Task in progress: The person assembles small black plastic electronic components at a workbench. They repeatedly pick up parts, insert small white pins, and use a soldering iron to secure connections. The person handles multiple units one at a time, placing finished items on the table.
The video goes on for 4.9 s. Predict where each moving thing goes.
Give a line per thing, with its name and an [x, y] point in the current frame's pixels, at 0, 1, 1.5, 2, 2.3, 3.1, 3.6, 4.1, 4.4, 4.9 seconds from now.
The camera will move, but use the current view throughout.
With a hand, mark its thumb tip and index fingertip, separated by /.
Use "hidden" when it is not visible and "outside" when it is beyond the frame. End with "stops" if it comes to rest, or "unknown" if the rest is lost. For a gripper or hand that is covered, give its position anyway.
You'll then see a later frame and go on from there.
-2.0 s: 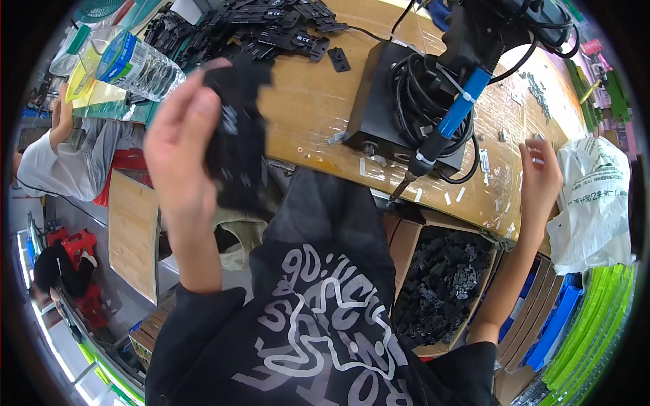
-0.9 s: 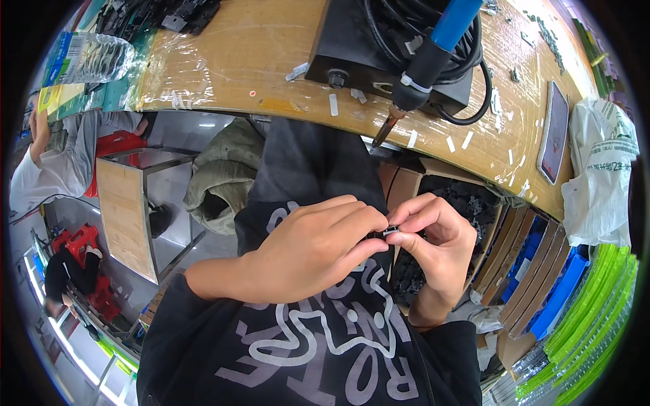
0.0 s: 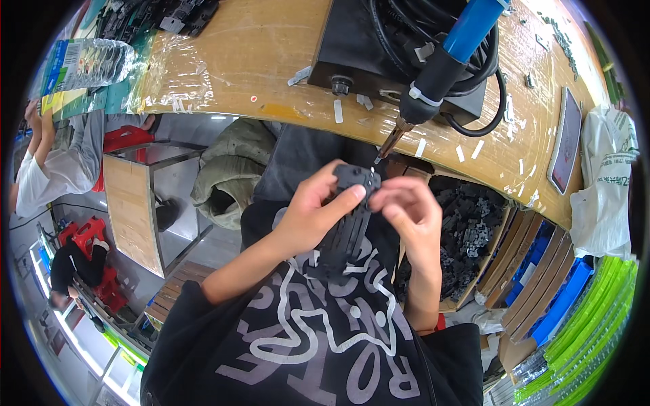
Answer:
black plastic chassis plate: [345, 221] [352, 218] [352, 211] [353, 210] [354, 209] [401, 202] [477, 234] hidden hidden hidden
small silver metal clip: [372, 171] [376, 160] [375, 151] [377, 148] [376, 149] hidden hidden hidden hidden hidden
left hand: [363, 193]/[368, 190] [364, 181]/[362, 181] [366, 174]/[363, 174] [365, 171]/[363, 170] [366, 171]/[366, 168] [286, 172]/[286, 145] outside outside outside [235, 141]/[239, 55]
right hand: [379, 216]/[389, 188] [363, 241]/[363, 226] [363, 234]/[363, 219] [365, 229]/[364, 217] [364, 229]/[363, 216] [417, 193]/[421, 188] [484, 245]/[482, 247] [584, 92]/[587, 86] [549, 35]/[550, 33] [600, 111]/[600, 101]

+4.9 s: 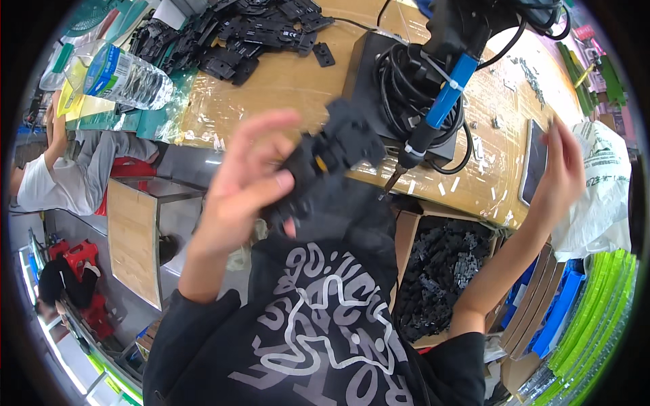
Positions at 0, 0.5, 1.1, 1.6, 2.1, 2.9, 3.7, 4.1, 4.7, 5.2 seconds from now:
black plastic chassis plate: [320, 164] [381, 289] [380, 289] [382, 285] [381, 286] [381, 288] [360, 260] [359, 248] stops
small silver metal clip: hidden [422, 277] [418, 270] [415, 265] [416, 266] [417, 265] [378, 213] [374, 199] stops
left hand: [292, 177]/[290, 115] [371, 280]/[371, 309] [375, 282]/[369, 304] [376, 275]/[370, 302] [377, 277]/[371, 304] [380, 282]/[372, 305] [367, 229]/[367, 217] [363, 219]/[361, 207] stops
right hand: [554, 131]/[554, 122] [423, 282]/[436, 269] [424, 270]/[433, 260] [424, 267]/[429, 258] [425, 268]/[430, 259] [420, 263]/[425, 254] [385, 230]/[381, 216] [366, 261]/[366, 240] [369, 259]/[365, 237] [368, 253]/[364, 234]

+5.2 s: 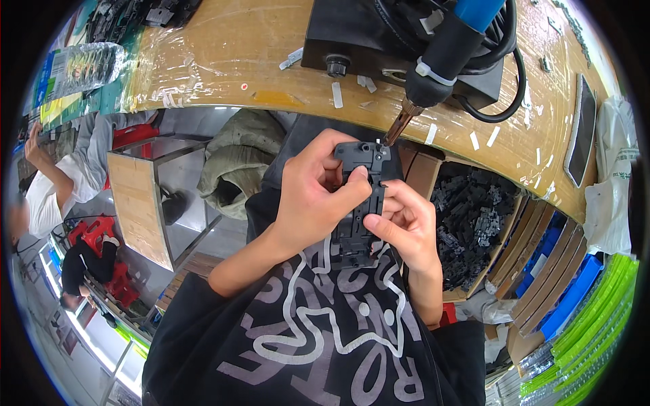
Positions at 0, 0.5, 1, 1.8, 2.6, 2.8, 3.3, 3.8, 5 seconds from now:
black plastic chassis plate: [359, 208] [360, 208] [360, 207] [362, 205] [360, 207] [381, 190] hidden hidden hidden
black plastic chassis plate: hidden hidden hidden hidden hidden hidden hidden outside [285, 209]
left hand: [364, 172]/[358, 155] [365, 170]/[360, 151] [367, 169]/[362, 149] [368, 165]/[366, 144] [367, 171]/[367, 160] [350, 171]/[349, 145] outside outside [267, 230]/[349, 182]
right hand: [369, 219]/[366, 194] [370, 220]/[368, 192] [371, 219]/[367, 189] [372, 218]/[368, 190] [372, 219]/[367, 191] [389, 203]/[388, 180] [470, 227]/[462, 226] [610, 178]/[616, 174] [592, 66]/[587, 55]

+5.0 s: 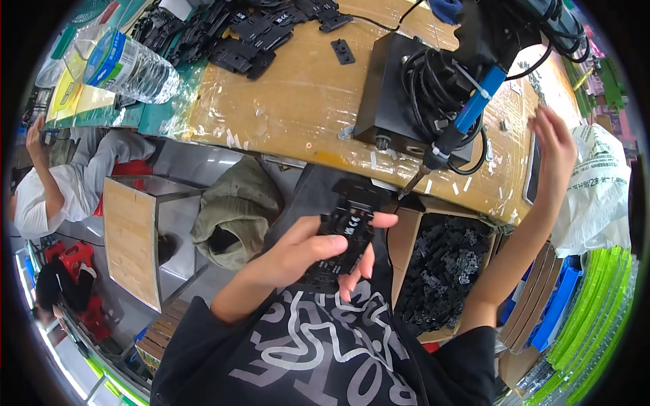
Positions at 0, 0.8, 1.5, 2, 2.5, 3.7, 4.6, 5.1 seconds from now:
black plastic chassis plate: [345, 233] [403, 280] [387, 270] [361, 254] [370, 243] [373, 242] stops
small silver metal clip: hidden [426, 263] [410, 252] [398, 223] [392, 195] [393, 194] stops
left hand: [346, 241]/[381, 218] [402, 290]/[413, 269] [394, 271]/[393, 260] [381, 237]/[387, 220] [385, 222]/[380, 208] [388, 219]/[383, 205] [387, 216]/[384, 204] [390, 214]/[385, 202]
right hand: [540, 117]/[538, 108] [433, 266]/[437, 258] [415, 254]/[416, 245] [401, 230]/[401, 214] [387, 256]/[385, 238] [387, 252]/[387, 237] [390, 248]/[389, 232] [391, 245]/[390, 231]

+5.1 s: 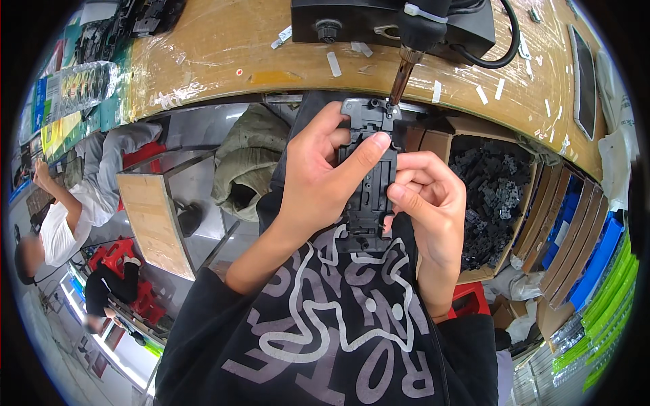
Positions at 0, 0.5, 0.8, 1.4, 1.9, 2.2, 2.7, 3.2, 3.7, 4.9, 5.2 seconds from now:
black plastic chassis plate: [366, 177] [366, 176] [368, 174] [471, 200] hidden hidden hidden hidden hidden hidden hidden
black plastic chassis plate: hidden hidden hidden hidden hidden hidden outside outside [372, 153] [420, 200] [414, 195]
small silver metal clip: hidden hidden hidden hidden hidden hidden hidden hidden [534, 191] [492, 164] [480, 169]
left hand: [383, 140]/[375, 124] [382, 138]/[375, 119] [383, 138]/[375, 113] [284, 117]/[286, 110] [173, 93]/[184, 89] [171, 37]/[171, 27] outside outside [346, 200]/[326, 149] [403, 219]/[408, 193] [400, 210]/[405, 183]
right hand: [393, 186]/[392, 164] [392, 186]/[391, 164] [392, 185]/[391, 162] [475, 203]/[478, 208] [598, 159]/[606, 152] unknown

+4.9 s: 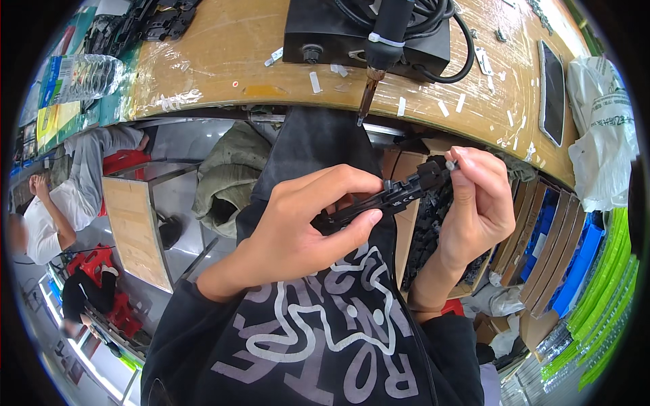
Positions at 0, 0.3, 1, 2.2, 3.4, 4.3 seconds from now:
black plastic chassis plate: [386, 199] [381, 195] [373, 192] [360, 208] [341, 190] [342, 183]
small silver metal clip: [451, 164] [439, 169] [418, 172] [403, 184] [360, 125] [360, 118]
left hand: [371, 216]/[375, 191] [369, 208]/[372, 183] [355, 203]/[366, 184] [348, 223]/[356, 196] [347, 144]/[348, 141] [348, 137]/[347, 134]
right hand: [451, 167]/[462, 160] [443, 169]/[457, 164] [430, 172]/[447, 164] [412, 186]/[413, 172] [361, 198]/[358, 179] [362, 190]/[357, 170]

